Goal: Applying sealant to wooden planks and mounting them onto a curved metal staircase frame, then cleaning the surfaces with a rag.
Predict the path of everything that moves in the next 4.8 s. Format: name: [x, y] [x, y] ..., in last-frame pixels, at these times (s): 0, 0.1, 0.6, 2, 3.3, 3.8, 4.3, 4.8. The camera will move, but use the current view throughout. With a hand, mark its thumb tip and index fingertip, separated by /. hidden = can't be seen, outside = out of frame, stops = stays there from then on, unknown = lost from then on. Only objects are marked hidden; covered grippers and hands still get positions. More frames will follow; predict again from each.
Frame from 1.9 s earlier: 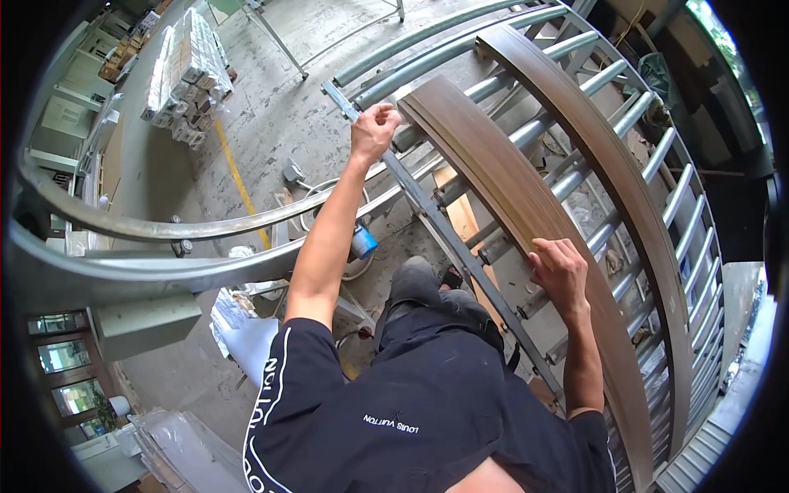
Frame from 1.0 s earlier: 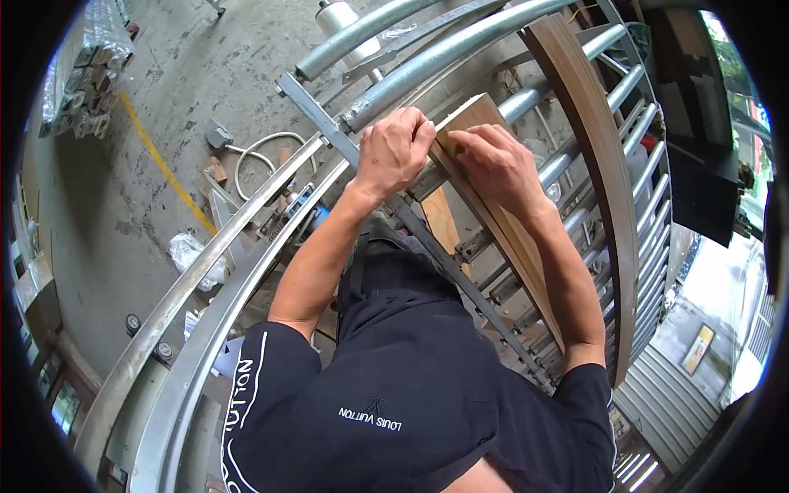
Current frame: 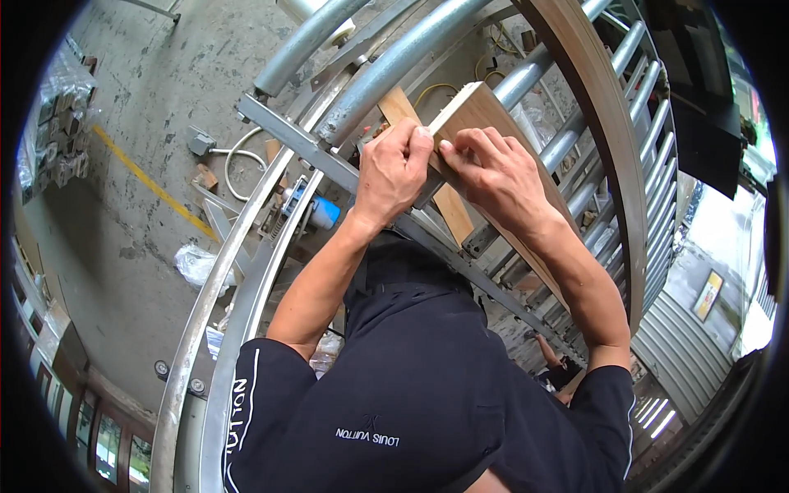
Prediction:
left hand: [425, 127]/[421, 138] [425, 126]/[416, 142] [429, 130]/[420, 130] [466, 225]/[497, 200] [530, 305]/[559, 292] [546, 308]/[570, 293] [554, 317]/[579, 306] [560, 322]/[581, 313]
right hand: [463, 169]/[443, 144] [458, 170]/[442, 147] [478, 183]/[467, 164] [504, 257]/[520, 242] [556, 315]/[570, 306] [567, 312]/[578, 307] [568, 319]/[581, 312] [572, 331]/[585, 324]

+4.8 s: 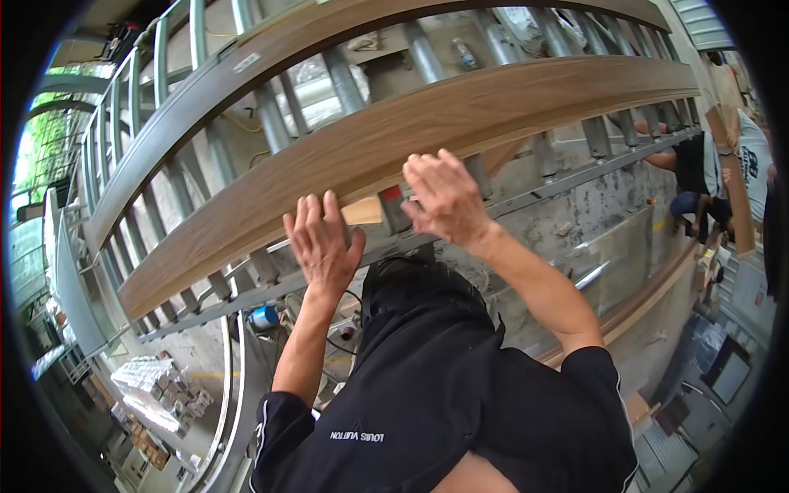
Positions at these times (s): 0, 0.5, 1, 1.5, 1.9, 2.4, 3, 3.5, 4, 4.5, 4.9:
grey-brown cloth rag: hidden hidden hidden hidden hidden hidden [671, 47] [657, 52] [686, 97] [672, 77] [656, 83]
left hand: [356, 229]/[331, 193] [430, 213]/[417, 172] [485, 180]/[477, 137] [564, 151]/[563, 110] [609, 139]/[611, 101] [627, 136]/[630, 100] [670, 107]/[671, 83] [690, 62]/[673, 46] [682, 93]/[675, 69] [656, 90]/[649, 69] [659, 87]/[647, 71]
right hand: [413, 201]/[409, 167] [488, 169]/[491, 137] [554, 137]/[555, 121] [598, 129]/[602, 105] [627, 118]/[636, 93] [653, 107]/[658, 90] [681, 92]/[686, 87] [688, 88]/[688, 80] [696, 104]/[702, 100] [681, 74]/[687, 69] [671, 86]/[673, 68]

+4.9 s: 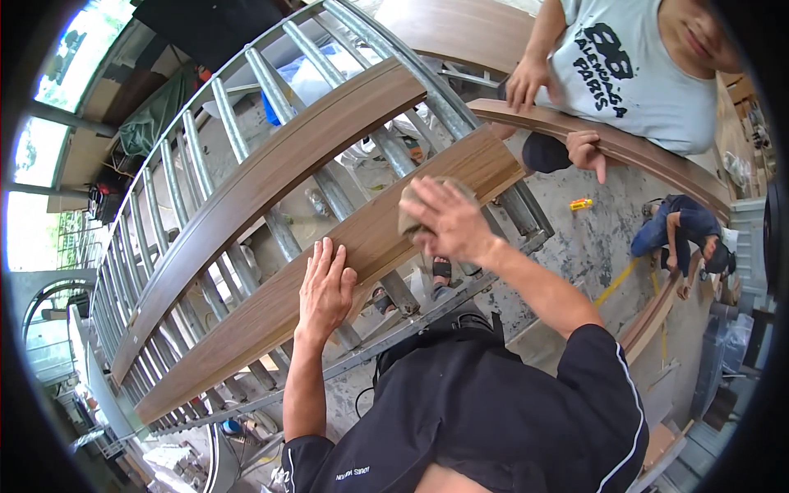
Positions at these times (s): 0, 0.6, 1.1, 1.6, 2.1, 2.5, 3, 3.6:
grey-brown cloth rag: [428, 207] [479, 195] [485, 180] [487, 171] [494, 188] [492, 181] [498, 193] [495, 176]
left hand: [351, 270]/[340, 247] [408, 255]/[398, 224] [473, 212]/[486, 177] [475, 206]/[490, 175] [474, 207]/[492, 182] [478, 212]/[496, 183] [475, 214]/[497, 187] [482, 206]/[498, 175]
right hand: [426, 218]/[418, 183] [461, 222]/[466, 182] [515, 164]/[522, 159] [497, 145]/[501, 148] [507, 160]/[514, 162] [502, 151]/[510, 154] [511, 159]/[520, 162] [501, 147]/[498, 130]

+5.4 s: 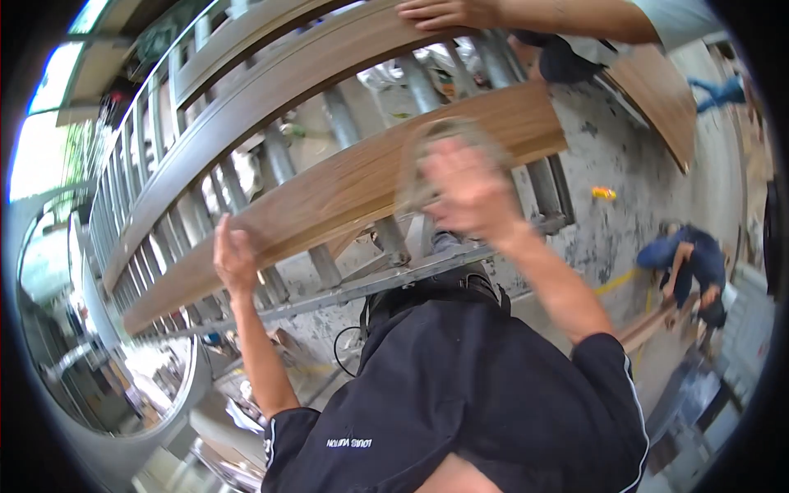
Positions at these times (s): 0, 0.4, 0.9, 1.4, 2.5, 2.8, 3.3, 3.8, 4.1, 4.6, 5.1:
grey-brown cloth rag: [446, 160] [290, 217] [392, 204] [382, 210] [468, 135] [360, 180] [372, 184] [262, 229] [260, 230] [275, 228] [191, 273]
left hand: [242, 232]/[229, 216] [193, 259]/[184, 252] [200, 270]/[186, 259] stops
right hand: [411, 219]/[405, 171] [308, 256]/[284, 231] [410, 216]/[389, 205] [391, 224]/[376, 217] [457, 123]/[468, 86] [372, 166]/[360, 144] [382, 168]/[374, 149] [265, 245]/[238, 212] [272, 248]/[242, 225] [282, 244]/[260, 203] [213, 298]/[187, 278]

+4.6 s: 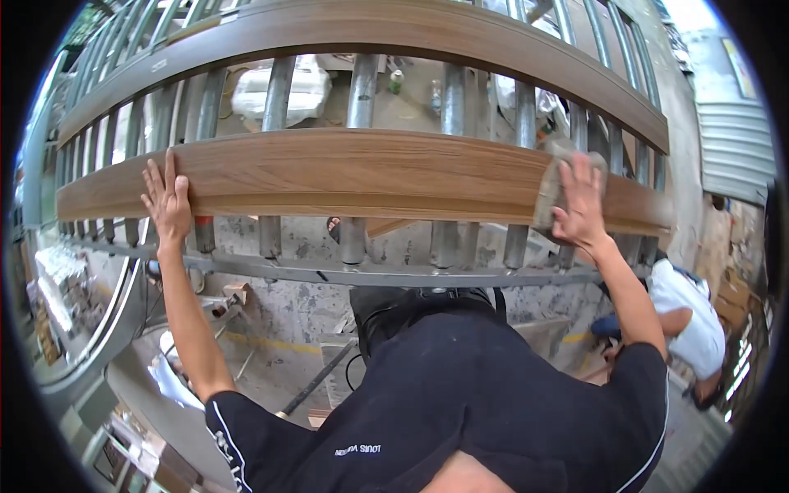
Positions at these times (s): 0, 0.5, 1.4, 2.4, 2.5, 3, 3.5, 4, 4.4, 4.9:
grey-brown cloth rag: [565, 191] [335, 160] [461, 180] [146, 173] [143, 177] [223, 182] [277, 180] [122, 176] [136, 169] [156, 164]
left hand: [176, 180]/[165, 156] [179, 174]/[167, 149] [103, 226]/[93, 218] [73, 186]/[80, 190] [72, 189]/[79, 193] [76, 191]/[76, 190] [79, 192]/[78, 190] [76, 202]/[79, 194] [66, 206]/[71, 204] [69, 210]/[74, 205]
right hand: [551, 207]/[563, 161] [347, 217]/[327, 162] [454, 190]/[454, 150] [134, 220]/[126, 181] [134, 222]/[123, 184] [205, 202]/[210, 157] [264, 193]/[259, 151] [120, 212]/[111, 188] [128, 180]/[125, 152] [154, 171]/[152, 142]

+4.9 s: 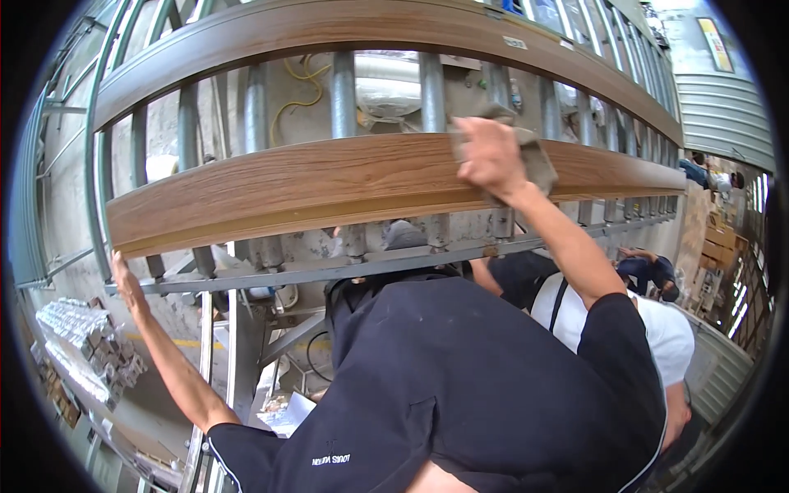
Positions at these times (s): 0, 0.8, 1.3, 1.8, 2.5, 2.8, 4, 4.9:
grey-brown cloth rag: [505, 153] [267, 163] [225, 183] [136, 206] [162, 212] [147, 208] [170, 181] [172, 187]
left hand: [114, 254]/[116, 244] [124, 264]/[122, 247] [126, 258]/[121, 246] [127, 265]/[128, 244] [134, 285]/[121, 268] [139, 272]/[119, 262] [153, 251]/[133, 239] [162, 246]/[133, 243]
right hand: [465, 159]/[460, 123] [288, 198]/[240, 178] [252, 213]/[205, 207] [154, 245]/[126, 242] [185, 230]/[153, 225] [176, 239]/[149, 235] [168, 181]/[138, 177] [172, 185]/[140, 185]

